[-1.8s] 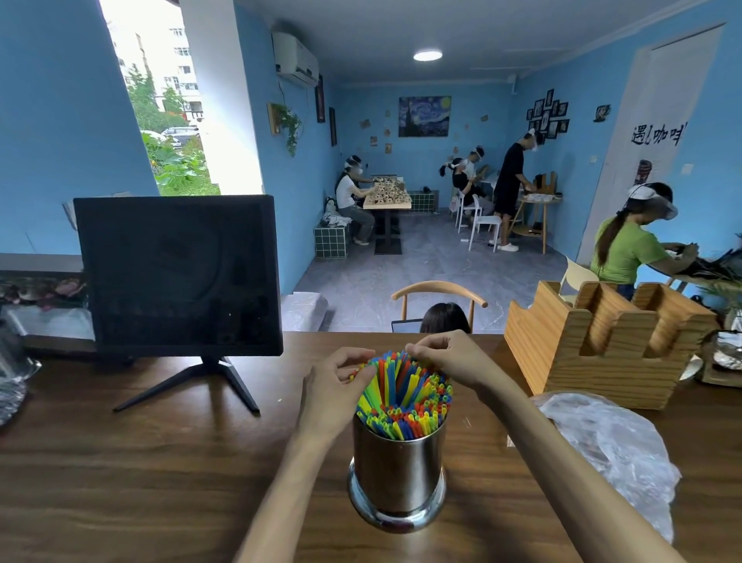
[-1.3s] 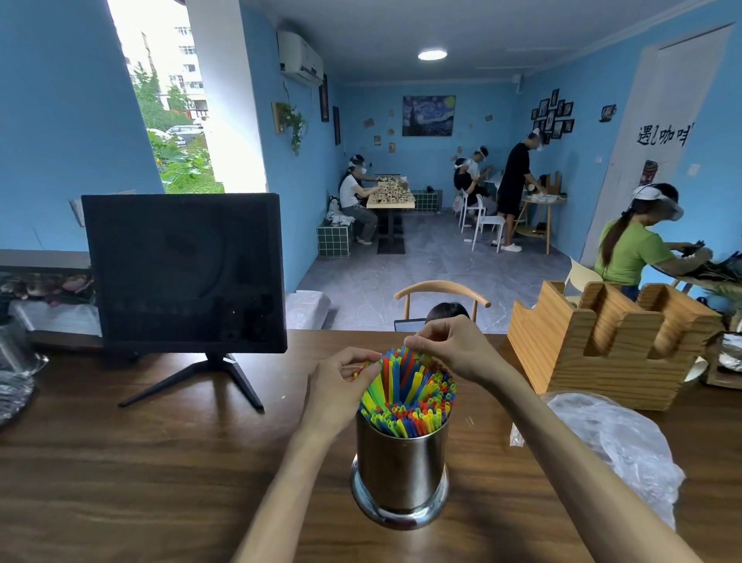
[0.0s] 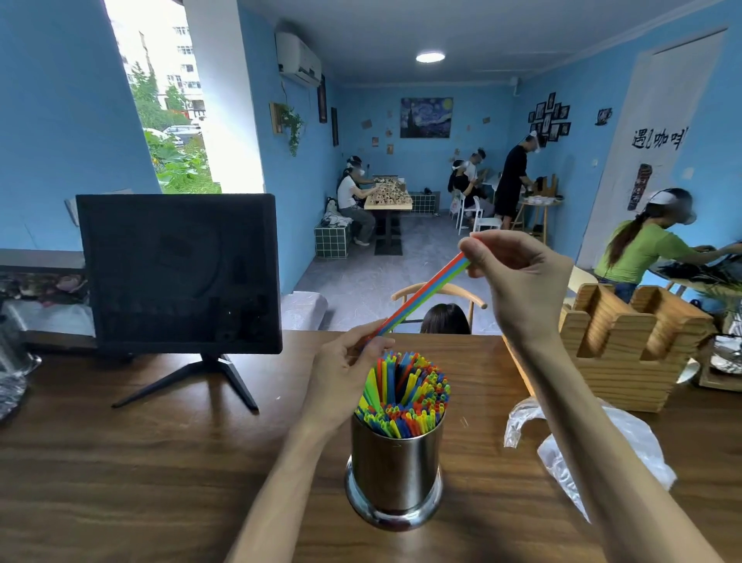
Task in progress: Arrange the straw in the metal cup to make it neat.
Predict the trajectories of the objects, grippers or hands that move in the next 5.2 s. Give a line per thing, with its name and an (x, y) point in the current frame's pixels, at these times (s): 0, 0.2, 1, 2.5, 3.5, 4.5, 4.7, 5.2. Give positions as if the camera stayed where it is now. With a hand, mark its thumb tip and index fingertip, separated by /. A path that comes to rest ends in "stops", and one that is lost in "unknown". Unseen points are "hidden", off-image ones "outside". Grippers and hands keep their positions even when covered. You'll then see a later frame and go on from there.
bunch of red, blue and green straws: (420, 295) (399, 308) (360, 326) (383, 349) (407, 338) hidden hidden hidden
left hand: (382, 340)/(388, 321) (358, 335)/(357, 323) (318, 314)/(302, 304) (427, 329)/(419, 321) (415, 343)/(412, 329) (367, 363)/(366, 350) stops
right hand: (465, 242)/(471, 236) (468, 269)/(471, 266) (425, 339)/(425, 332) (424, 332)/(422, 315) (415, 302)/(415, 272) (391, 338)/(391, 338) (378, 347)/(381, 361) (384, 327)/(390, 340)

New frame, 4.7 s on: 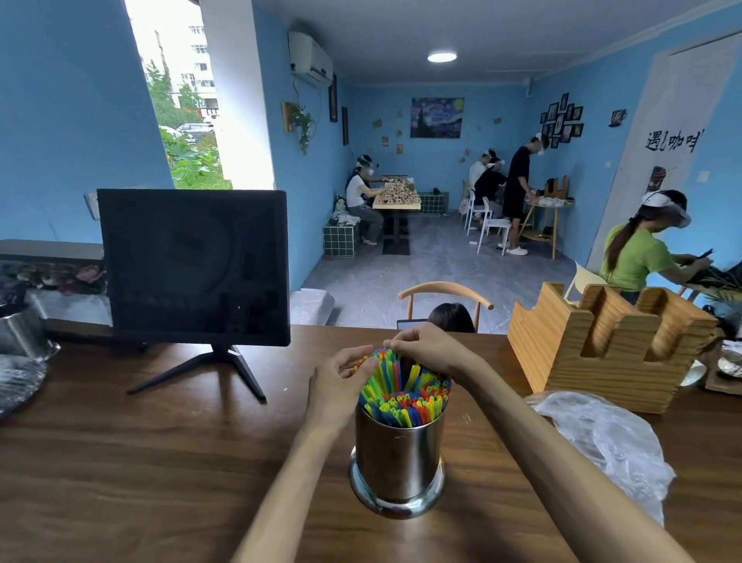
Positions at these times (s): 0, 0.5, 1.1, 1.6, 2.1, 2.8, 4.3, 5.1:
pair of blue straws: hidden (395, 357) (397, 337) (416, 306) (439, 295) (443, 313) (377, 298) (382, 317)
left hand: (373, 356)/(372, 344) (377, 357)/(375, 345) (379, 358)/(376, 344) (396, 335)/(404, 317) (398, 338)/(396, 322) (370, 317)/(374, 312) (357, 244)/(346, 233) (394, 263)/(391, 239)
right hand: (384, 341)/(386, 354) (389, 321)/(395, 334) (407, 299)/(407, 310) (452, 247)/(445, 256) (502, 240)/(491, 248) (518, 293)/(505, 298) (408, 360)/(406, 346) (412, 282)/(419, 263)

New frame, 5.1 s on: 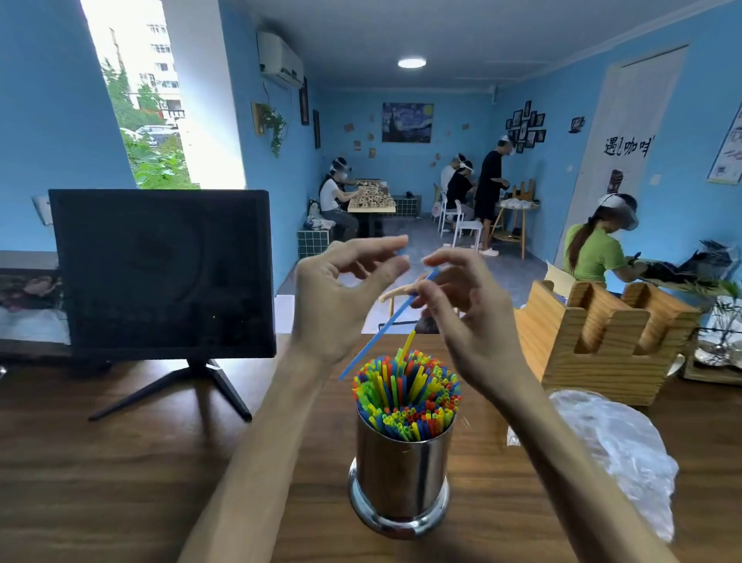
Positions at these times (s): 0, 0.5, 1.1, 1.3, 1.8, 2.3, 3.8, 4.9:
pair of blue straws: (390, 323) (382, 331) (374, 293) (373, 283) (398, 338) hidden hidden hidden
bunch of yellow, green and blue straws: hidden hidden hidden hidden hidden hidden (433, 255) (375, 301)
left hand: (402, 264)/(401, 237) (416, 287)/(413, 273) (372, 280)/(385, 284) (385, 276)/(377, 264) (417, 310)/(412, 262) (411, 371)/(403, 375) (386, 329)/(393, 351) (375, 266)/(378, 270)
right hand: (420, 284)/(429, 263) (400, 293)/(393, 283) (427, 305)/(431, 291) (404, 344)/(409, 334) (394, 370)/(399, 364) (421, 344)/(416, 346) (492, 203)/(487, 206) (387, 328)/(383, 319)

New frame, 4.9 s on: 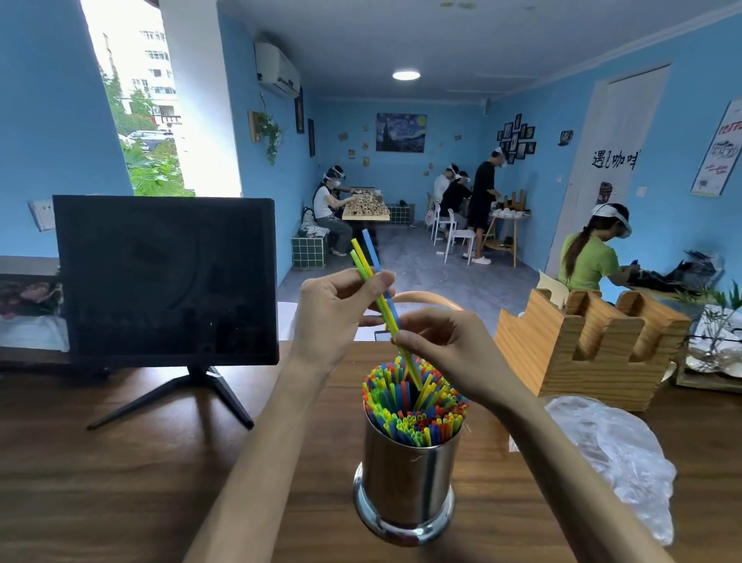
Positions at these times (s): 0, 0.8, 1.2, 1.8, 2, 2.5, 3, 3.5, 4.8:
bunch of yellow, green and blue straws: (386, 309) (404, 310) (436, 284) (411, 333) (412, 348) hidden hidden hidden hidden
bunch of yellow and red straws: hidden hidden hidden hidden hidden hidden (415, 355) (425, 325) (417, 323)
left hand: (387, 275)/(390, 279) (375, 265)/(364, 254) (404, 319)/(384, 329) (420, 297)/(408, 245) (421, 325)/(427, 294) (415, 367)/(419, 366) (415, 370)/(417, 370) (401, 342)/(403, 336) (426, 320)/(432, 315)
right hand: (398, 336)/(393, 326) (407, 338)/(412, 337) (420, 299)/(420, 296) (402, 360)/(404, 348) (406, 369)/(403, 359) (419, 347)/(415, 351) (417, 326)/(418, 340) (437, 275)/(435, 278) (431, 291)/(418, 283)

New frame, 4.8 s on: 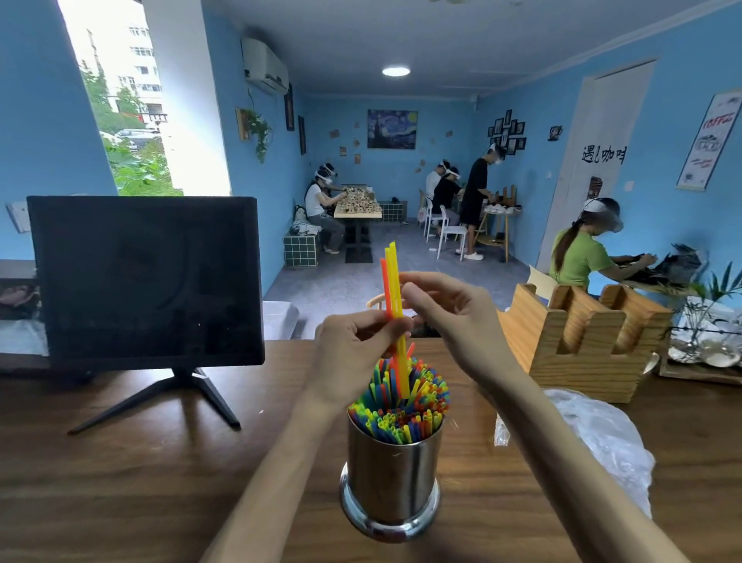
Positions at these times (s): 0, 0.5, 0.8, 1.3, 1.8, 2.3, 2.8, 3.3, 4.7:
bunch of yellow and red straws: (395, 320) (377, 321) (378, 305) (401, 318) (398, 347) hidden hidden hidden hidden
left hand: (405, 317)/(411, 312) (383, 307)/(387, 313) (385, 296)/(391, 306) (408, 314)/(417, 315) (412, 344)/(412, 342) (385, 369)/(397, 346) (376, 364)/(392, 348) stops
right hand: (408, 288)/(396, 280) (424, 280)/(409, 284) (398, 333)/(405, 325) (407, 301)/(401, 297) (391, 304)/(392, 274) (383, 354)/(380, 351) (393, 352)/(372, 352) (425, 338)/(412, 331) (397, 342)/(386, 348)

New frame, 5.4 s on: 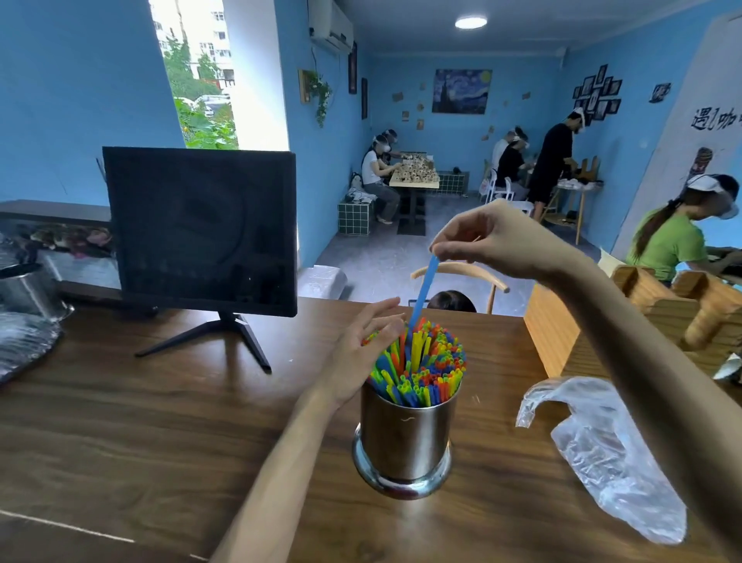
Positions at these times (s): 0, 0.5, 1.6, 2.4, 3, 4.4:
pair of blue straws: (421, 300) (433, 263) (386, 295) (385, 292) hidden hidden
left hand: (404, 318)/(402, 297) (384, 305)/(389, 299) (315, 261)/(306, 260) (307, 269)/(299, 273) (411, 334)/(404, 333) (341, 260)/(311, 223)
right hand: (438, 250)/(435, 250) (498, 192)/(488, 188) (461, 329)/(438, 317) (459, 310)/(441, 309) (419, 317)/(415, 324) (438, 305)/(428, 307)

